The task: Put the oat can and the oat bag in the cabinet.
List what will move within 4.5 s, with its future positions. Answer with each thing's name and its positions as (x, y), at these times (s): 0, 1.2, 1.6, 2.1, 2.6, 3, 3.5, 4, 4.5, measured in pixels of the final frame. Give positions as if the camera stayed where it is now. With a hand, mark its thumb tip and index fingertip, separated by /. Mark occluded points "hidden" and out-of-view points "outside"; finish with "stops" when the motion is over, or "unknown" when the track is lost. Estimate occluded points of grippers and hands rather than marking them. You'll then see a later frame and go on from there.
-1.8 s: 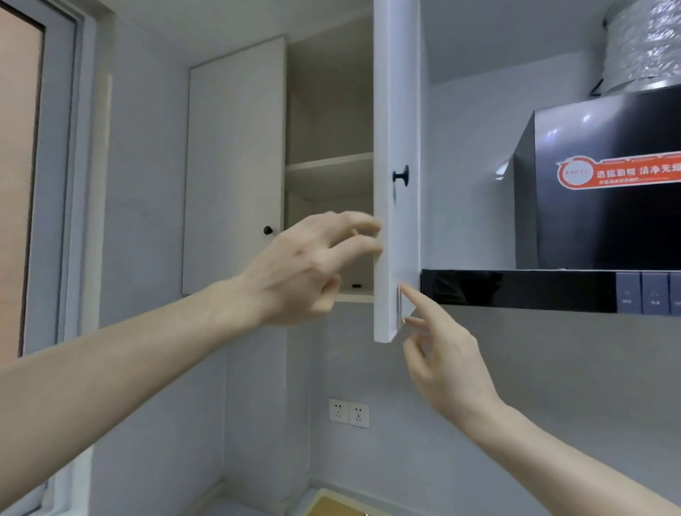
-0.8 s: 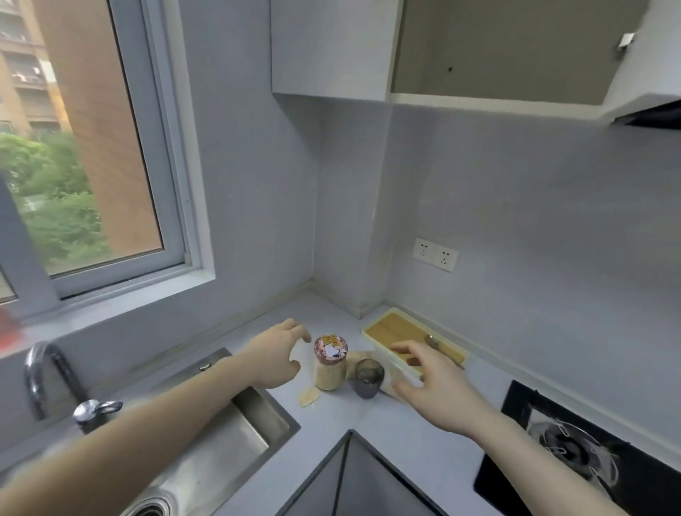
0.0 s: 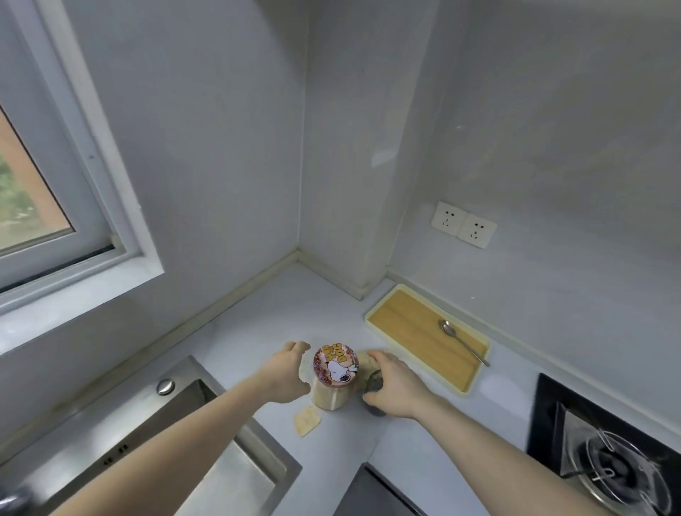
glass oat jar with patterned lid: (334, 378) (339, 362) (371, 301) (480, 138) outside outside outside outside outside
left hand: (305, 386)/(306, 346) (336, 386)/(331, 342) (372, 324)/(366, 272) (483, 118)/(474, 73) outside outside outside outside outside
right hand: (366, 395)/(369, 354) (343, 383)/(346, 343) (378, 324)/(381, 269) (527, 107)/(524, 55) outside outside outside outside outside

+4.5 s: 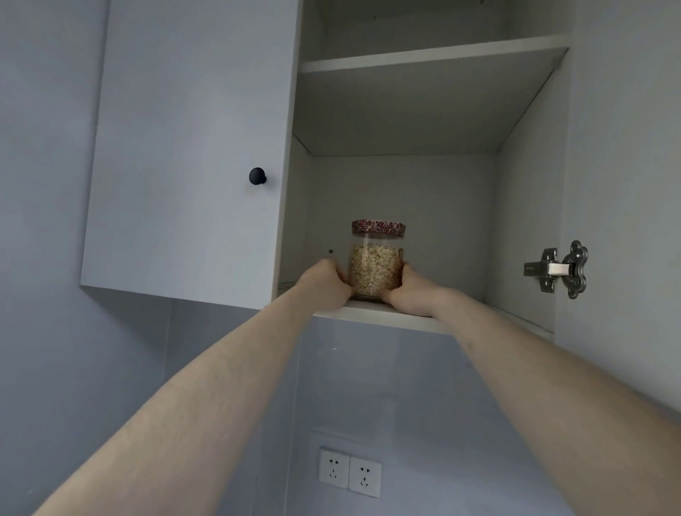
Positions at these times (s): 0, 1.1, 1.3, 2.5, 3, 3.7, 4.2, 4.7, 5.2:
clear zip bag of oats: outside outside outside outside outside outside outside (351, 503) (359, 318)
left hand: (354, 288)/(343, 287) (344, 284)/(354, 277) (344, 285)/(346, 268) outside outside outside outside (322, 401)/(313, 402) (331, 235)/(330, 244)
right hand: (373, 289)/(392, 270) (394, 297)/(393, 294) (392, 289)/(402, 276) outside outside outside outside (383, 405)/(385, 422) (405, 243)/(399, 256)

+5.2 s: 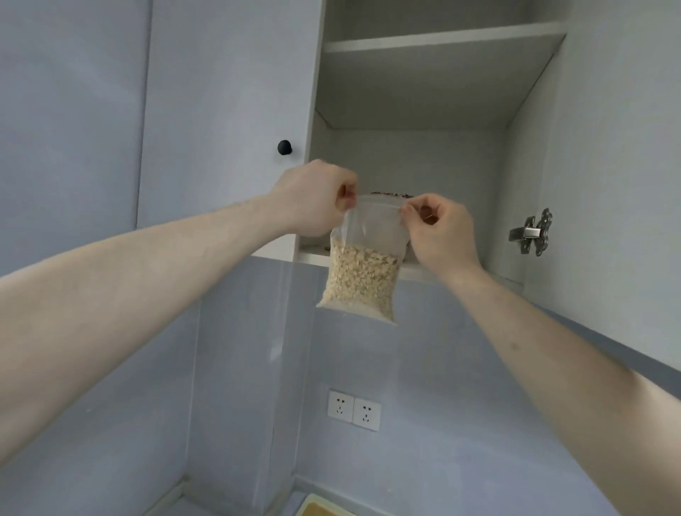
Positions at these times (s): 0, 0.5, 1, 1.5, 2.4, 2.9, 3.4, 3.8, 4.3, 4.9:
clear zip bag of oats: (365, 264) (380, 209) (408, 227) (406, 228) (403, 231) stops
left hand: (345, 197)/(344, 204) (376, 141)/(382, 144) (406, 221)/(390, 214) (395, 220)/(389, 218) (387, 222)/(387, 228) (380, 221)/(379, 232) (373, 237)/(374, 241) (322, 388)/(336, 363) outside outside
right hand: (405, 205)/(399, 216) (413, 191)/(413, 220) (439, 204)/(434, 223) (426, 214)/(424, 220) (421, 219)/(426, 212) (421, 215)/(426, 215) (413, 232)/(417, 210) (388, 351)/(381, 339) outside outside

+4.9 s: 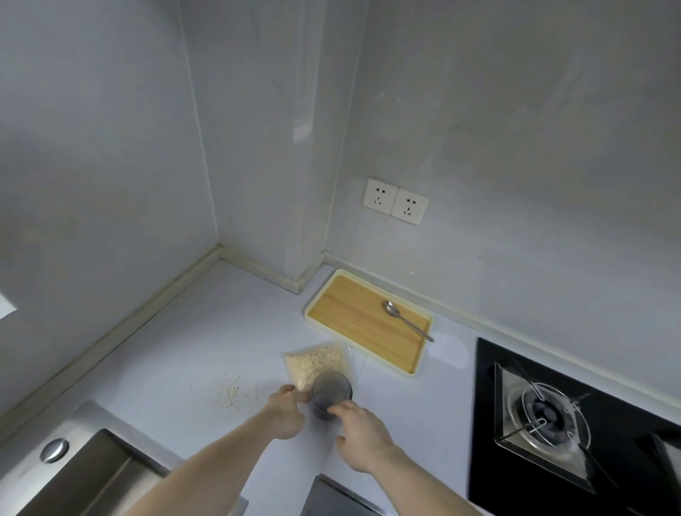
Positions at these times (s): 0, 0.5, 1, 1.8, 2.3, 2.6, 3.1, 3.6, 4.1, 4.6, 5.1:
clear zip bag of oats: (313, 364) (313, 364) (294, 431) (301, 455) (309, 476) (334, 417) (397, 269) outside outside outside outside
dark gray glass cup: (331, 393) (338, 402) (378, 409) stops
left hand: (296, 412)/(307, 391) (282, 426)/(294, 405) (282, 428)/(292, 420) (319, 412)/(314, 415) (319, 418)/(313, 427) (323, 364)/(318, 376) (345, 208)/(345, 210) outside unknown
right hand: (344, 432)/(330, 405) (356, 422)/(357, 417) (392, 427)/(384, 425) (369, 478)/(364, 451) (350, 458)/(355, 430) (363, 392)/(363, 406) (422, 211)/(417, 223) outside unknown

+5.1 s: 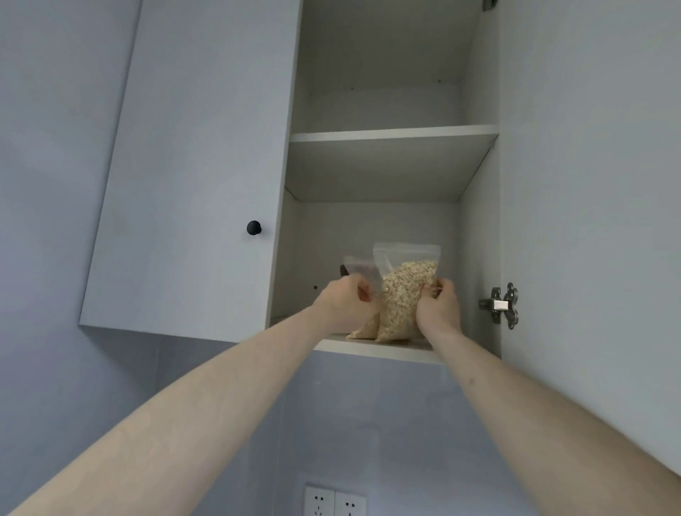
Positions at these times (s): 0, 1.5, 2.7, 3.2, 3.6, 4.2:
white cabinet door with black knob: (592, 218) (592, 218) (592, 218) outside (607, 96) (414, 159)
clear zip bag of oats: (404, 295) (402, 307) (574, 358) hidden hidden hidden
left hand: (382, 300)/(372, 295) (345, 332)/(349, 341) (536, 455)/(490, 387) unknown
right hand: (429, 285)/(429, 281) (407, 292)/(419, 281) outside outside outside (473, 350)/(472, 285)

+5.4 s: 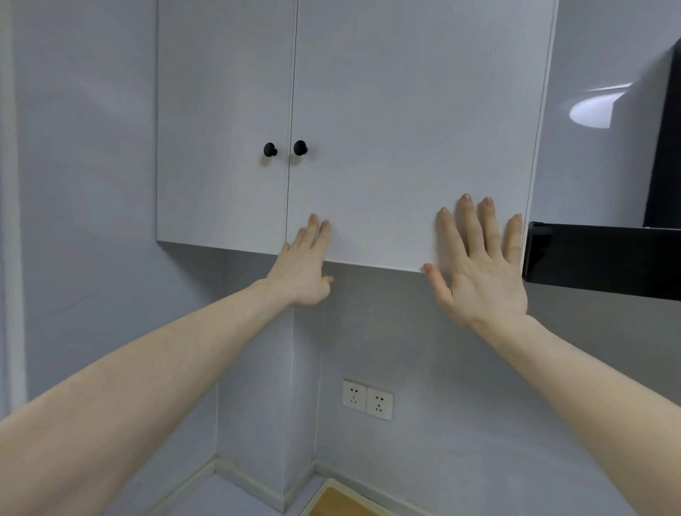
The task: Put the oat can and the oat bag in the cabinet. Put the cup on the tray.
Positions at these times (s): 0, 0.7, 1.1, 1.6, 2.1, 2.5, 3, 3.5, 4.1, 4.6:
white cabinet door with black knob: (415, 128) (447, 215) hidden hidden hidden hidden hidden hidden hidden hidden
left hand: (329, 277)/(324, 222) outside unknown
right hand: (434, 264)/(453, 211) outside unknown

